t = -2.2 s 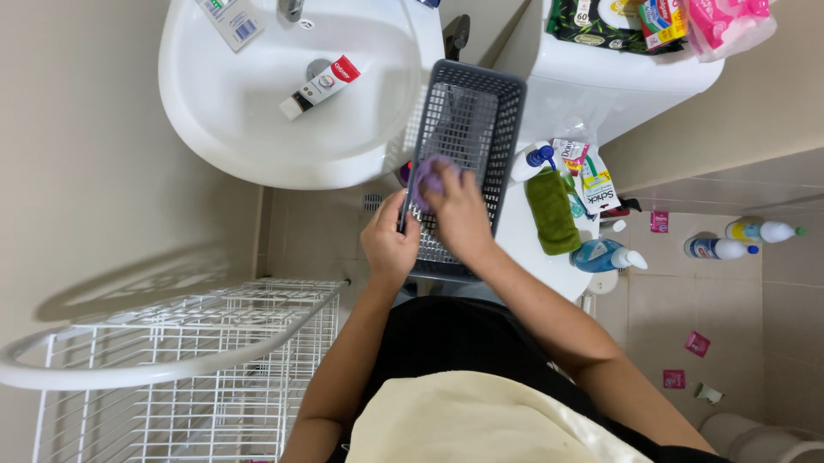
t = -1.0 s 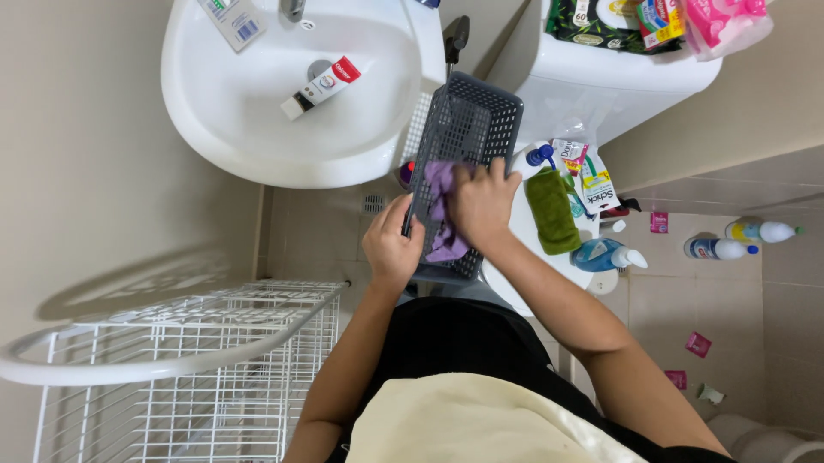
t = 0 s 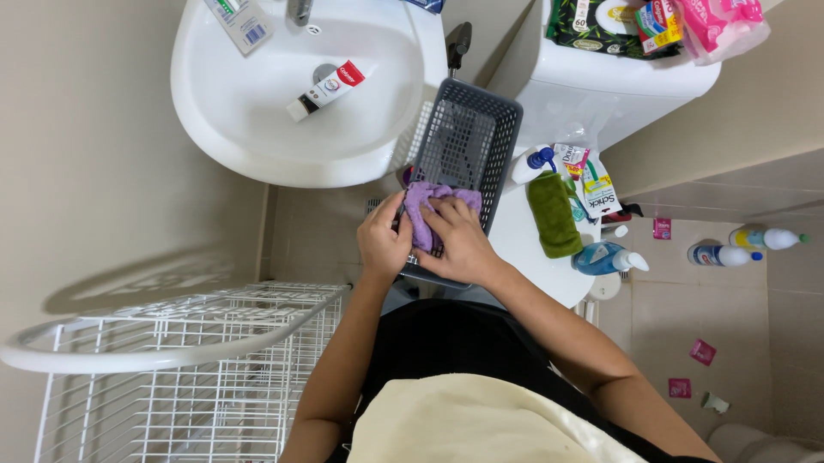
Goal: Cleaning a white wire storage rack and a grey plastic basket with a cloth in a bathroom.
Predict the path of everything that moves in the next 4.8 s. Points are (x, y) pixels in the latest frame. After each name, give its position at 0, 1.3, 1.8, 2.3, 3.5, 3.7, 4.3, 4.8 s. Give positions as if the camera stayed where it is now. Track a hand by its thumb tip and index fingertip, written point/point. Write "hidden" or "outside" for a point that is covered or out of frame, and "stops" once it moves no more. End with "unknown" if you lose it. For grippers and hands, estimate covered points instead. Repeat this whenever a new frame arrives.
grey plastic basket: (458, 180) (484, 204) (498, 237) (504, 216) (494, 205) (494, 192) (486, 166) (490, 153)
purple cloth: (435, 208) (462, 174) (472, 210) (468, 205) (465, 214) (446, 195) (441, 200) (460, 200)
left hand: (407, 214)/(405, 193) (425, 208)/(408, 180) (432, 210)/(438, 180) (418, 198)/(421, 172) (411, 205)/(413, 178) (414, 208)/(411, 177) (393, 196)/(385, 180) (403, 207)/(389, 180)
right hand: (420, 252)/(419, 212) (484, 154)/(471, 148) (482, 184)/(461, 176) (444, 230)/(433, 204) (430, 190)/(426, 174) (432, 179)/(424, 164) (420, 212)/(401, 198) (420, 253)/(410, 245)

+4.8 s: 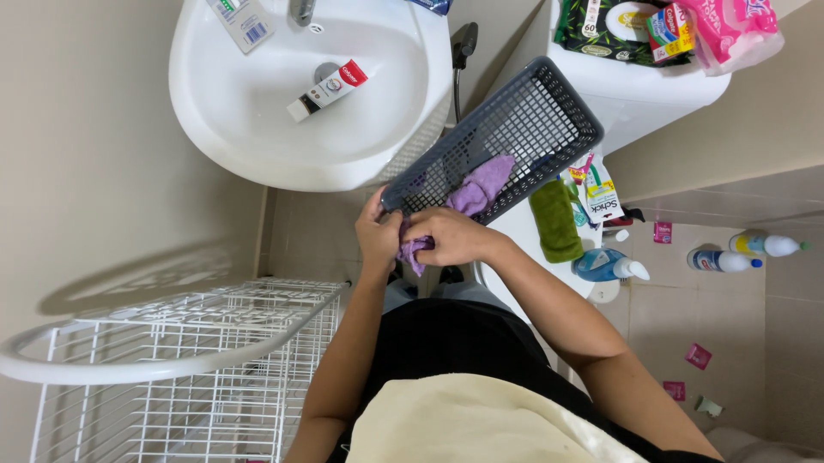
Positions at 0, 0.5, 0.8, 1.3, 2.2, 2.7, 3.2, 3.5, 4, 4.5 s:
grey plastic basket: (492, 157) (485, 162) (500, 161) (498, 163) (482, 162) (441, 148) (400, 130) (373, 140) (336, 135) (343, 130)
purple cloth: (461, 206) (467, 167) (473, 151) (444, 190) (411, 208) (467, 158) (419, 199) (443, 154) (430, 127) (418, 116)
left hand: (403, 210)/(389, 182) (397, 208)/(388, 185) (411, 209)/(403, 185) (404, 209)/(396, 185) (390, 206)/(378, 184) (358, 206)/(344, 188) (338, 212)/(322, 197) (314, 224)/(298, 211) (287, 229)/(268, 219) (296, 227)/(278, 217)
right hand: (419, 259)/(409, 250) (489, 160)/(483, 136) (479, 151)/(477, 128) (431, 202)/(418, 198) (427, 230)/(410, 208) (475, 172)/(469, 168) (436, 211)/(428, 214) (481, 160)/(472, 154) (450, 132)/(434, 120) (426, 143)/(411, 98)

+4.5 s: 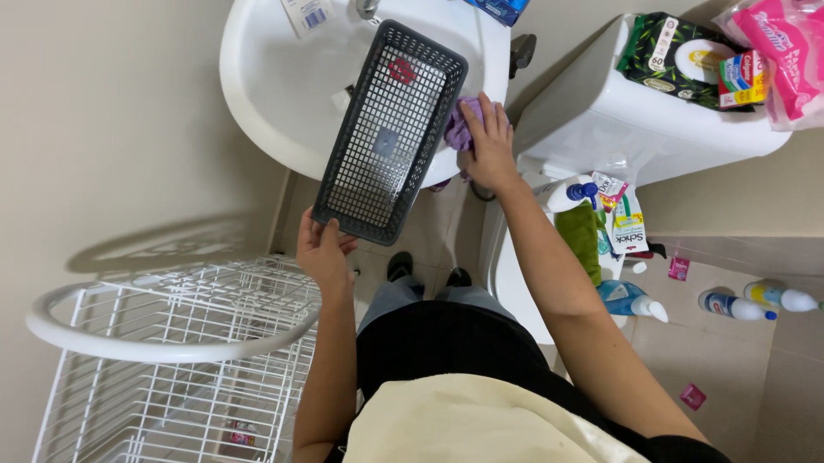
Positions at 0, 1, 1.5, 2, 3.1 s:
grey plastic basket: (390, 132) (437, 160) (501, 236) (529, 312) (500, 278)
left hand: (330, 223)/(313, 210) (357, 233)/(343, 216) (407, 275)/(398, 257) (457, 345)/(452, 330) (466, 322)/(461, 317)
right hand: (469, 155)/(462, 109) (484, 186)/(490, 160) (514, 279)/(527, 259) (531, 347)/(545, 331) (505, 349)/(527, 340)

